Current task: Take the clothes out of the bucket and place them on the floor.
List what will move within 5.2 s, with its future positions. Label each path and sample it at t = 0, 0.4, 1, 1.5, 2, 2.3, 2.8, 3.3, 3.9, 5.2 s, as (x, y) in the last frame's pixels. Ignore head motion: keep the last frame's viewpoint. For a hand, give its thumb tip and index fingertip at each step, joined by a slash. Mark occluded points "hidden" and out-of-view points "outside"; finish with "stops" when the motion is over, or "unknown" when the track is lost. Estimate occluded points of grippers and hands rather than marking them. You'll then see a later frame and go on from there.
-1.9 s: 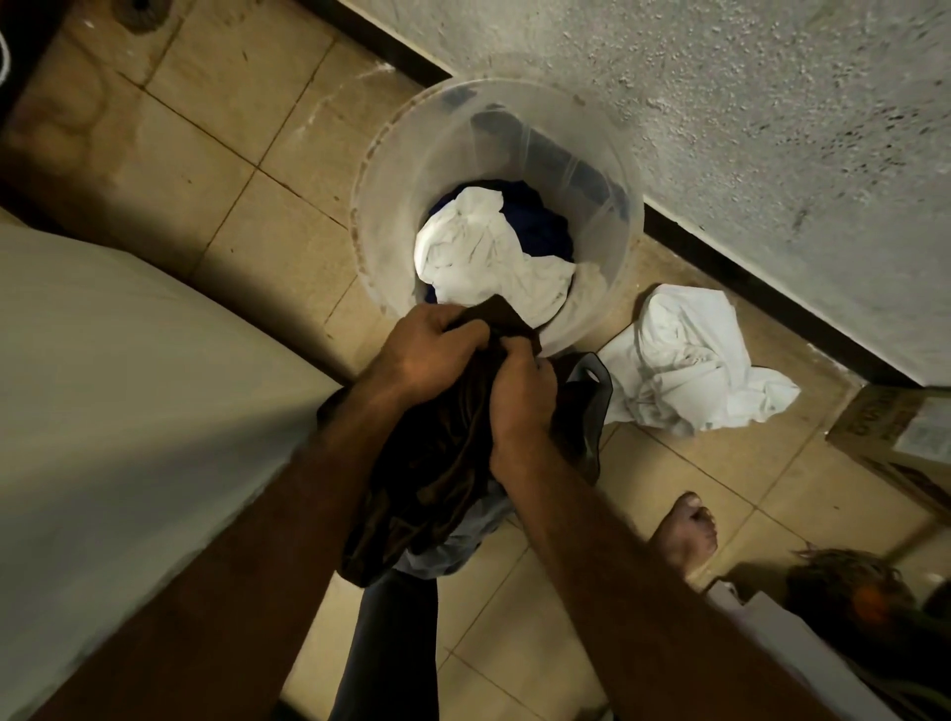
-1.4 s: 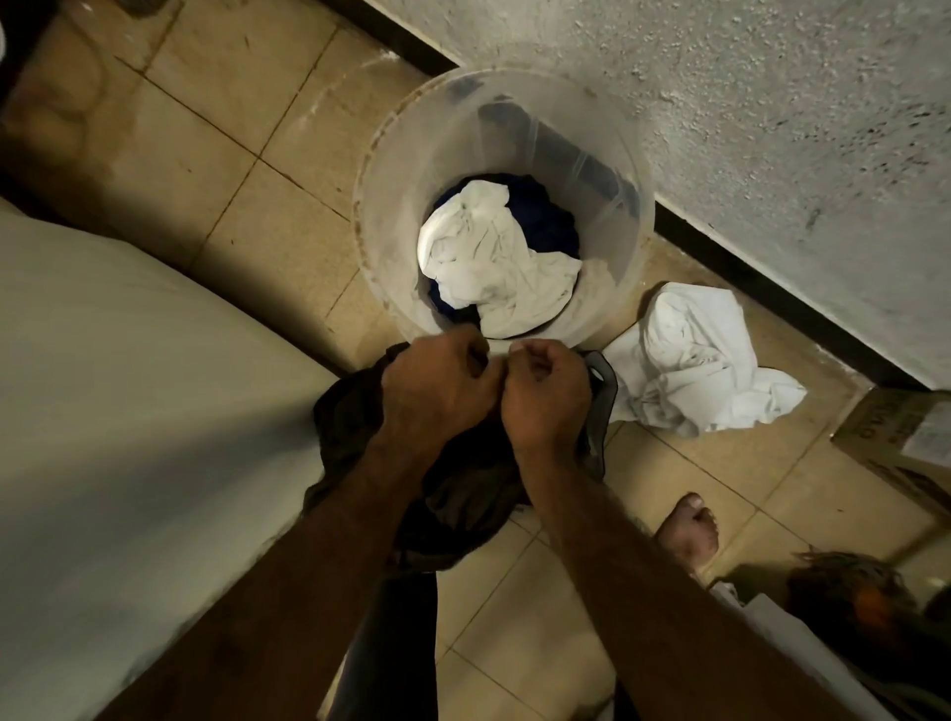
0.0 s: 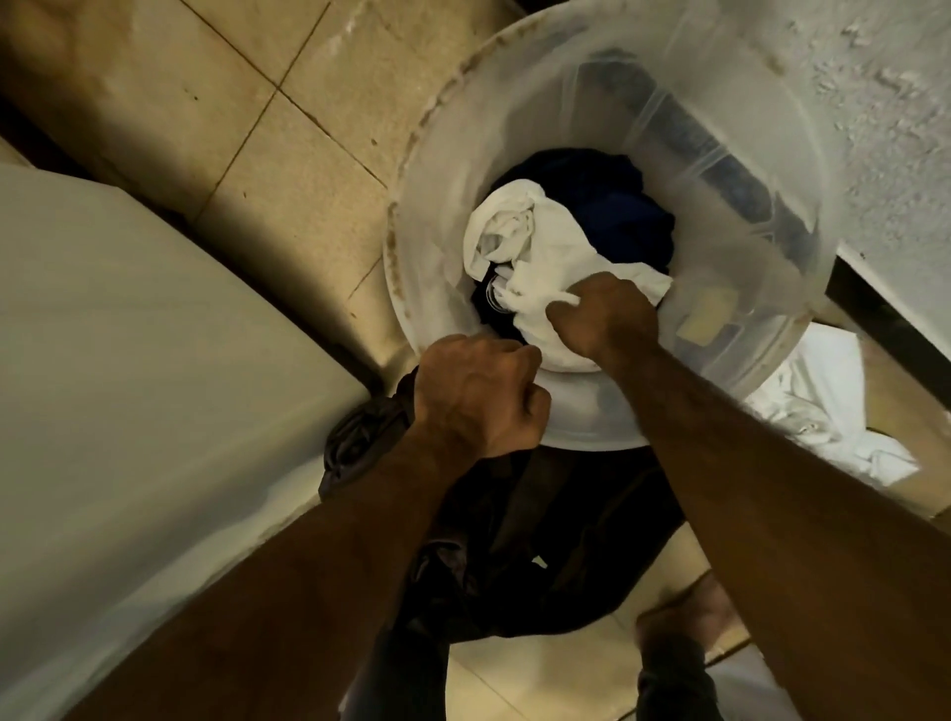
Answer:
small white cloth: (547, 268) (564, 313) (604, 360) (689, 416) (874, 439) (872, 412) stops
blue satin curtain with rings: (602, 208) (602, 208) (602, 208) (602, 208) (602, 208) (602, 208) (602, 208) (568, 238) (581, 257) (556, 439)
left hand: (529, 385)/(506, 391) (580, 375)/(529, 286) (570, 338)/(586, 326) (711, 425)/(720, 446) outside/(901, 475) (871, 494)/(833, 471) (605, 350)/(598, 358) (568, 321)/(564, 293) (596, 292)/(608, 304) (586, 380)/(553, 387)
right hand: (550, 300)/(571, 299) (571, 290)/(574, 302) (688, 301)/(635, 288) (801, 466)/(790, 454) outside (928, 519)/(928, 508) (626, 340)/(620, 337) (584, 303)/(575, 285) (605, 266)/(652, 255) (554, 474)/(549, 488)

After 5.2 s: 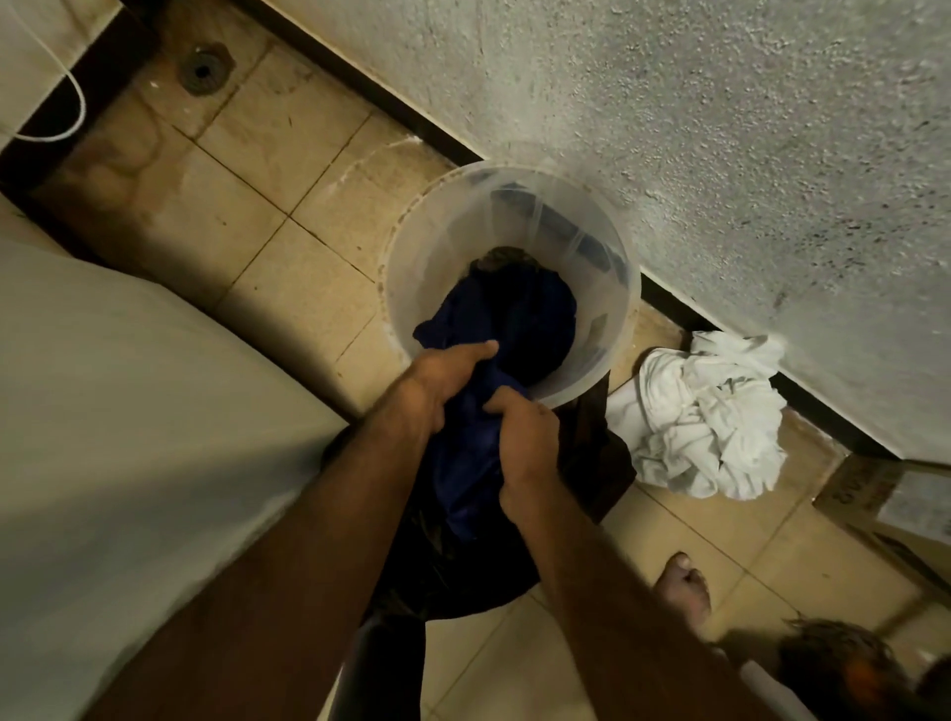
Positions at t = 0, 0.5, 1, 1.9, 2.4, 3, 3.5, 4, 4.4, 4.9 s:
blue satin curtain with rings: (487, 387) (492, 409) (472, 448) (459, 466) (475, 477) (472, 479) (459, 474) (482, 486) (458, 504) (458, 504)
left hand: (500, 346)/(486, 364) (514, 404)/(522, 403) (519, 369)/(504, 389) (478, 399)/(504, 416) (488, 384)/(480, 373) (520, 419)/(515, 419) (510, 382)/(459, 368) (479, 448)/(479, 444) (515, 358)/(466, 356) (482, 403)/(483, 419)
right hand: (486, 404)/(484, 412) (496, 355)/(512, 361) (473, 442)/(467, 431) (478, 395)/(480, 391) (455, 412)/(447, 417) (485, 394)/(510, 386) (454, 433)/(442, 437) (504, 357)/(512, 373) (467, 427)/(455, 423) (481, 424)/(496, 387)

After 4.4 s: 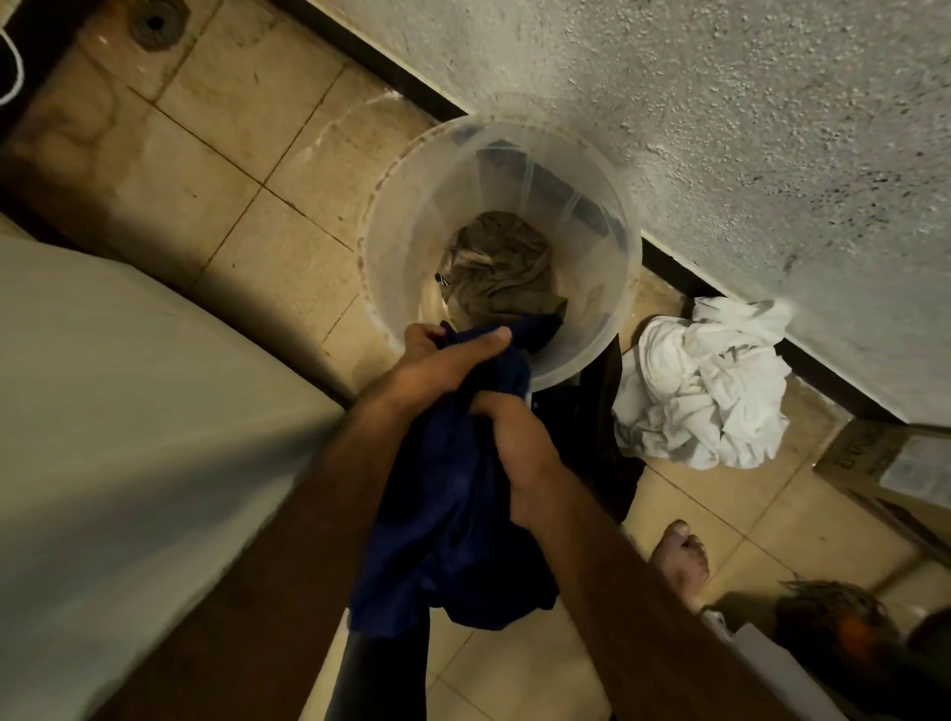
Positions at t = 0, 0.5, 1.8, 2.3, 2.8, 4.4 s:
blue satin curtain with rings: (453, 491) (453, 490) (484, 529) stops
khaki garment: (499, 268) (499, 268) (499, 268) (477, 267) (465, 266) (511, 501)
left hand: (507, 338)/(455, 336) (474, 386)/(475, 403) (488, 353)/(470, 366) (478, 366)/(466, 365) (478, 367)/(465, 366) (472, 449)/(468, 422)
right hand: (458, 414)/(447, 408) (473, 411)/(489, 369) (499, 353)/(507, 344) unknown

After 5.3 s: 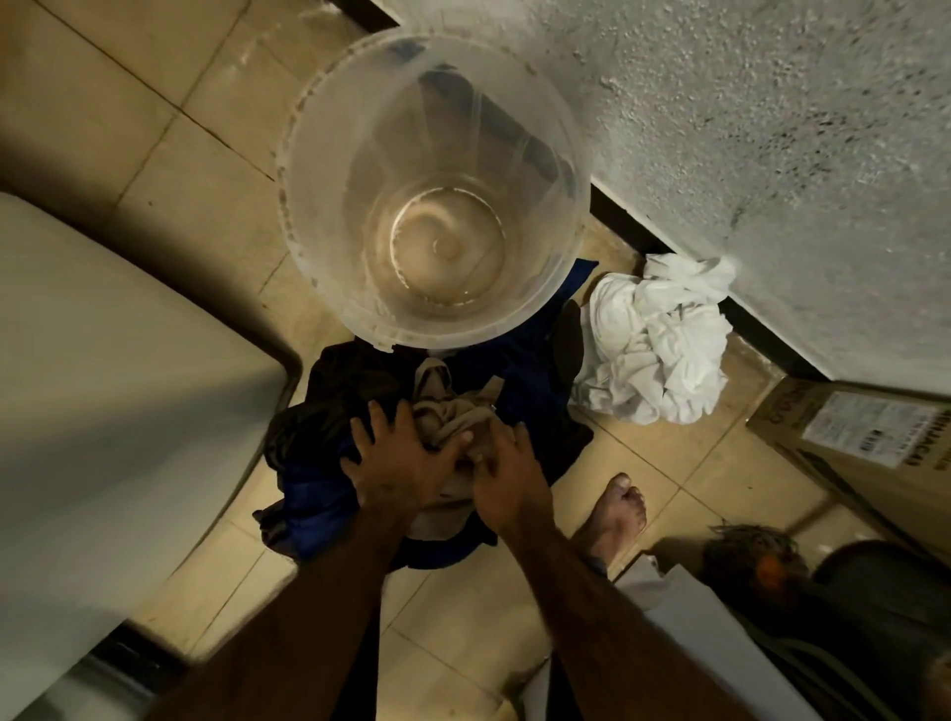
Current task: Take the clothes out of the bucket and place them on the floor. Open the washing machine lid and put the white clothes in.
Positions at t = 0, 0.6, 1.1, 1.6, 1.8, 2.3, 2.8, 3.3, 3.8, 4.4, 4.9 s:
khaki garment: (450, 443) (474, 455) stops
left hand: (463, 431)/(405, 398) (431, 490)/(399, 422) (379, 462)/(323, 314) unknown
right hand: (474, 455)/(488, 415) (470, 494)/(484, 436) (414, 435)/(441, 342) unknown

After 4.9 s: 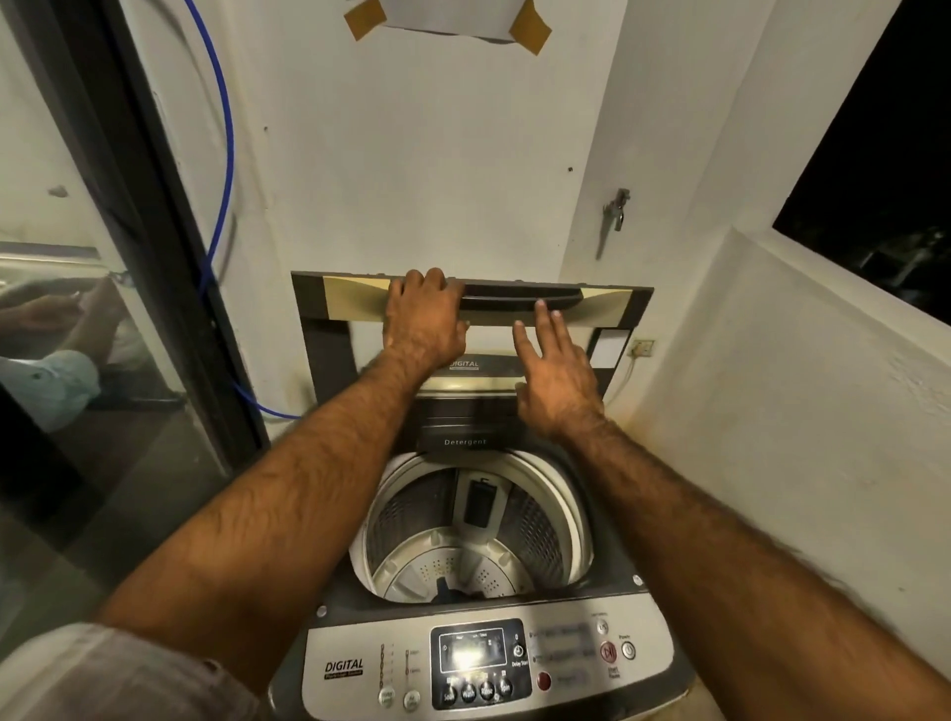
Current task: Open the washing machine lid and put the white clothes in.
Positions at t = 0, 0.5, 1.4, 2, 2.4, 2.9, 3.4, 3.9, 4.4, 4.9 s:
left hand: (465, 321)/(453, 288) (458, 295)/(458, 276) (706, 614)/(701, 603) outside outside outside outside outside outside outside
right hand: (524, 393)/(521, 318) (530, 445)/(525, 381) (752, 654)/(750, 611) outside outside outside outside outside outside outside

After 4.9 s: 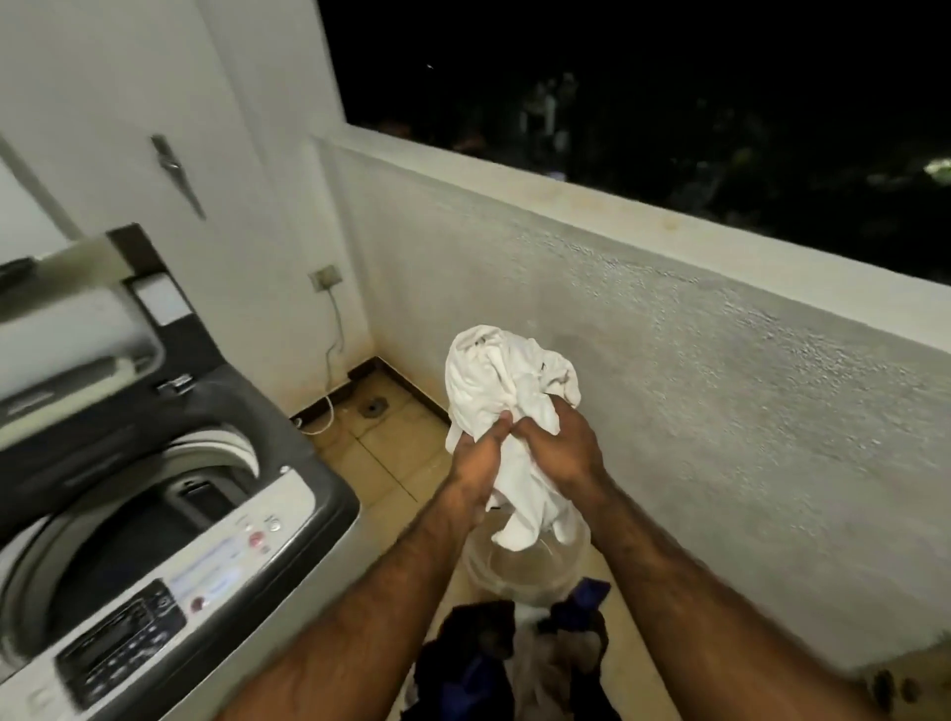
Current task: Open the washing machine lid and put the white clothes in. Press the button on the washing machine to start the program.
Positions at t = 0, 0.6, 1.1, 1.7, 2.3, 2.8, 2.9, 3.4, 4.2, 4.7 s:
small white cloth: (517, 394) (211, 404) (101, 487) (167, 558) (167, 558) (167, 558) (167, 558) hidden hidden hidden
crumpled white garment: (508, 424) (202, 440) (85, 519) (107, 596) (107, 596) (107, 596) (107, 596) hidden hidden hidden
washing machine lid: (74, 334) (74, 334) (74, 334) (74, 334) outside outside outside (13, 502) (38, 509) (48, 507)
left hand: (505, 412)/(498, 421) (209, 436)/(215, 443) (60, 501)/(99, 501) outside outside outside outside (47, 554)/(49, 553) (78, 541)/(73, 563) (83, 542)/(74, 567)
right hand: (512, 416)/(519, 399) (197, 432)/(211, 403) (47, 505)/(83, 470) (16, 439)/(30, 420) outside outside (3, 445)/(3, 426) (80, 542)/(95, 532) (159, 539)/(140, 512) (268, 519)/(272, 476)

